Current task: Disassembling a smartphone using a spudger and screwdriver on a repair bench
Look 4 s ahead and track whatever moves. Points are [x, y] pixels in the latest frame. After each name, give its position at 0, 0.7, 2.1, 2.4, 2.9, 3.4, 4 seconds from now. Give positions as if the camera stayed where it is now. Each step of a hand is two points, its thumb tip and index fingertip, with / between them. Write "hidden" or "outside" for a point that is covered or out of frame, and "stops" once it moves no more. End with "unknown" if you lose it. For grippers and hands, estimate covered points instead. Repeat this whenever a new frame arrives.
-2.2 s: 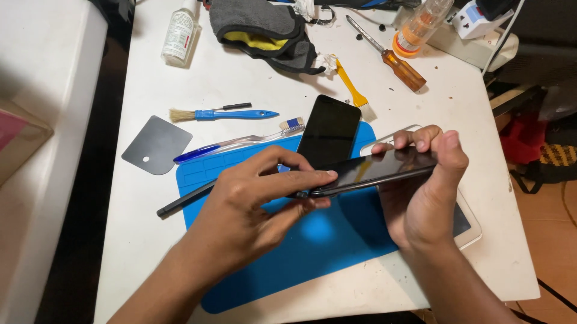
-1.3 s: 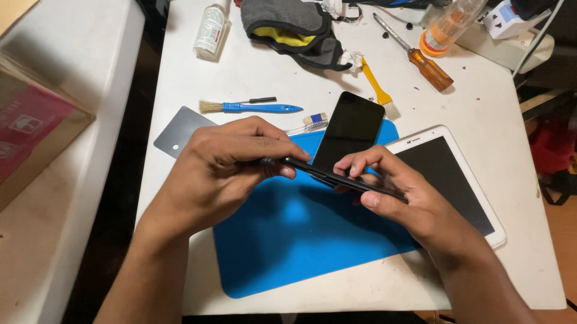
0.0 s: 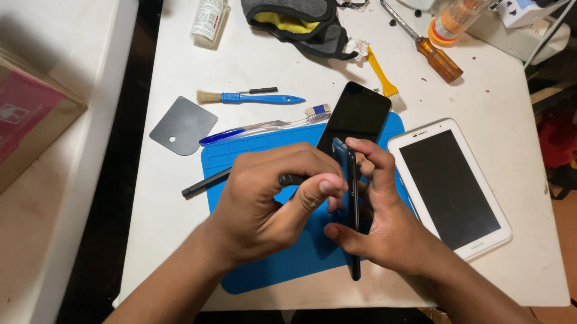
black smartphone body with battery and circuit board: [352, 205] [354, 197] [374, 180] [370, 188] [373, 179] [375, 188] [359, 185]
black precision screwdriver: [292, 180] [290, 189] hidden [325, 182] [308, 180] [312, 188] hidden
left hand: [335, 181]/[340, 189] [334, 190]/[343, 203] [341, 177]/[343, 168] [323, 199]/[338, 178] [331, 184]/[338, 174] [343, 186]/[347, 181] [317, 198]/[320, 200]
right hand: [326, 230]/[350, 144] [323, 224]/[371, 145] [338, 182]/[379, 154] [329, 195]/[373, 166] [333, 190]/[380, 146] [344, 203]/[393, 136] [332, 208]/[356, 151]

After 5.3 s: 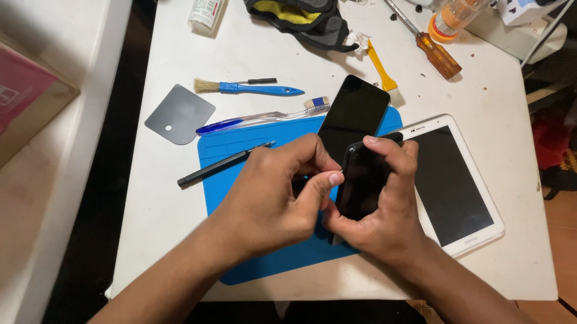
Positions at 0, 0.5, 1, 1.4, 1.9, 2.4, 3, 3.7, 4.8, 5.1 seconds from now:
black smartphone body with battery and circuit board: [363, 180] [362, 178] [382, 174] [389, 170] [385, 176] [388, 189] [395, 187] [380, 190] [407, 176] [416, 177]
black precision screwdriver: [305, 179] [314, 182] [324, 184] [323, 188] [320, 185] [314, 196] hidden hidden hidden hidden
left hand: [333, 178]/[328, 184] [336, 175]/[326, 182] [350, 189]/[346, 189] [358, 188]/[353, 183] [350, 183]/[352, 183] [341, 193]/[364, 186] [331, 204]/[367, 180] [339, 215]/[338, 206] [379, 186]/[392, 160] [398, 186]/[402, 167]
right hand: [330, 201]/[371, 143] [343, 187]/[365, 141] [350, 188]/[381, 154] [363, 178]/[401, 139] [356, 181]/[393, 150] [367, 188]/[387, 163] [369, 173]/[392, 164] [409, 183]/[394, 158] [424, 171]/[413, 150] [429, 173]/[411, 151]

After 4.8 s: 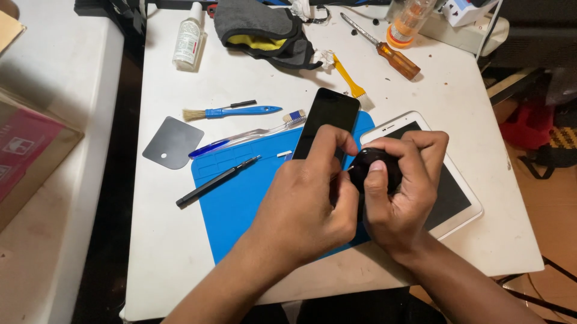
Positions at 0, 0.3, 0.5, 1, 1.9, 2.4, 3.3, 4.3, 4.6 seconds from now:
black smartphone body with battery and circuit board: [368, 169] [375, 169] [378, 167] [418, 160] [401, 160] [376, 169] [360, 168] [361, 173] [365, 172]
blue triangular pry pick: [287, 160] [287, 160] [287, 160] [287, 160] hidden hidden [333, 152] [345, 151] hidden
left hand: [344, 181]/[352, 157] [358, 179]/[360, 162] [349, 182]/[348, 163] [295, 193]/[299, 179] [299, 171]/[295, 155] [291, 171]/[295, 154] [337, 159]/[328, 155] [343, 160]/[331, 164] [346, 157]/[336, 163]
right hand: [378, 163]/[372, 146] [383, 164]/[370, 148] [363, 160]/[362, 146] [432, 121]/[441, 106] [406, 124]/[412, 112] [387, 146]/[388, 126] [365, 152]/[377, 133] [374, 156]/[377, 142] [372, 156]/[382, 140]

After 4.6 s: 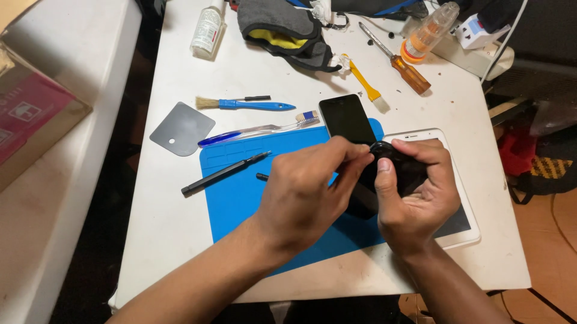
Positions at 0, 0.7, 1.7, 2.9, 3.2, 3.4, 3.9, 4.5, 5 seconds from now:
black smartphone body with battery and circuit board: [379, 176] [370, 178] [375, 176] [362, 142] [361, 142] [367, 137] [389, 147] stops
blue triangular pry pick: hidden hidden [320, 199] [298, 161] [293, 152] stops
left hand: [367, 157]/[357, 162] [345, 171]/[339, 181] [307, 205]/[310, 211] [363, 184]/[363, 139] [358, 181]/[363, 138] [361, 188]/[366, 133] [361, 205]/[379, 158] [367, 189]/[379, 149] [374, 182]/[386, 147]
right hand: [388, 160]/[399, 146] [384, 161]/[394, 148] [384, 137]/[418, 133] [366, 157]/[362, 112] [365, 152]/[359, 111] [373, 151]/[366, 108] [397, 144]/[400, 92] [406, 138]/[396, 96] [417, 139]/[389, 96]

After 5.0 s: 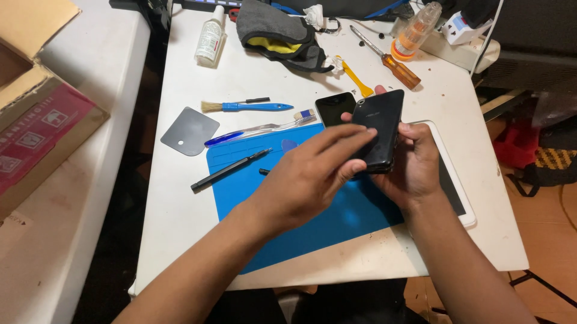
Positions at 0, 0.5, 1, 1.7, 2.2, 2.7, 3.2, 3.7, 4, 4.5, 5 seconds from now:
black smartphone body with battery and circuit board: [377, 135] [343, 113] [337, 124] [334, 142] [331, 148] [320, 134] [298, 121] [282, 116] [281, 153] [310, 198] [321, 210]
black phone back cover: hidden hidden hidden hidden hidden [352, 121] [354, 119] [352, 169] [358, 149] [365, 144] [408, 147]
left hand: [361, 166]/[371, 134] [347, 149]/[335, 114] [343, 142]/[322, 70] [341, 184]/[323, 85] [336, 189]/[325, 81] [322, 159]/[320, 73] [286, 92]/[302, 73] [268, 90]/[282, 75] [268, 141]/[279, 108] [301, 190]/[296, 158] [313, 206]/[300, 174]
right hand: [402, 127]/[375, 90] [338, 171]/[365, 96] [334, 178]/[341, 112] [336, 196]/[337, 123] [336, 196]/[335, 119] [360, 158]/[357, 103] [367, 136]/[364, 112] [361, 183]/[358, 160] [365, 160]/[362, 144] [370, 154]/[366, 136] [425, 152]/[436, 136]

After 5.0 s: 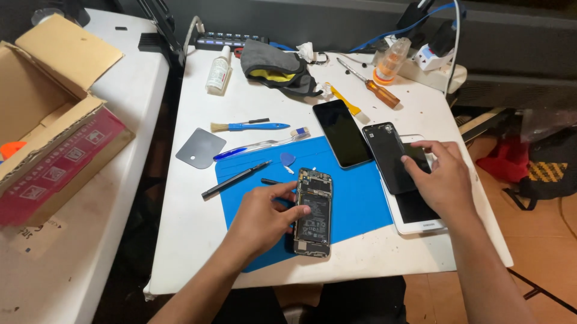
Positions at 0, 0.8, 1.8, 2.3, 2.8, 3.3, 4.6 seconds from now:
black precision screwdriver: [272, 183] [288, 183] [230, 90] [242, 104] [244, 107] [267, 143] [278, 189]
left hand: [306, 210]/[294, 183] [276, 184]/[283, 189] [239, 93]/[234, 83] [253, 106]/[249, 92] [256, 112]/[244, 96] [275, 150]/[281, 133] [297, 162]/[296, 163]
right hand: [405, 162]/[414, 148] [329, 178]/[319, 171] [335, 217]/[329, 172] [304, 251]/[325, 187] [322, 249]/[326, 202] [313, 244]/[321, 195] [296, 252]/[323, 193]

